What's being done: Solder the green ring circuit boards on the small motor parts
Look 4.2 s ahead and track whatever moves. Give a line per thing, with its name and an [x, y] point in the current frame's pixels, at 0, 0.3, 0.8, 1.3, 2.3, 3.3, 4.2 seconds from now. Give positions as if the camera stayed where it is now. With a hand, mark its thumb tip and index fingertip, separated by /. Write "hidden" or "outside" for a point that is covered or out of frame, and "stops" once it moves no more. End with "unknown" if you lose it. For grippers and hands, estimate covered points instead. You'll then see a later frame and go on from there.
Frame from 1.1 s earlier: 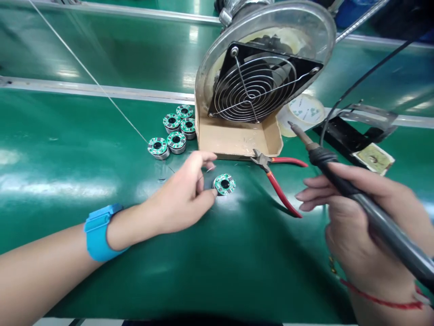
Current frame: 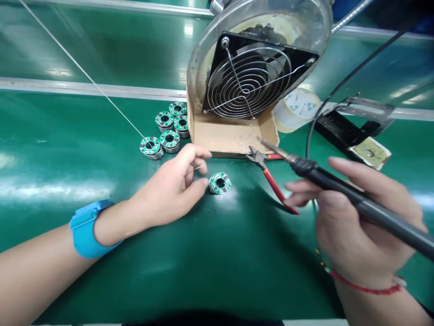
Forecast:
soldering iron: [342, 192] [307, 171] [287, 199] [287, 206] [316, 164] [354, 195] [281, 197]
small motor part with green ring board: [219, 184] [220, 187] [218, 188] [218, 193] [139, 48] outside outside
small motor part with green ring board: [151, 148] [151, 148] [151, 148] [151, 148] [151, 148] [185, 178] [223, 195]
red-handled wire cutters: [269, 168] [269, 168] [260, 184] [256, 206] [275, 170] stops
thin solder wire: [98, 88] [81, 73] stops
left hand: [204, 180]/[212, 161] [212, 193]/[222, 179] [219, 198]/[224, 178] [215, 198]/[219, 182] [151, 63]/[145, 53] [185, 190]/[189, 170] [226, 210]/[229, 194]
right hand: [314, 188]/[325, 164] [261, 192]/[285, 158] [273, 198]/[269, 186] [271, 216]/[262, 203] [279, 166]/[285, 148] [311, 184]/[309, 153] [230, 195]/[241, 154]

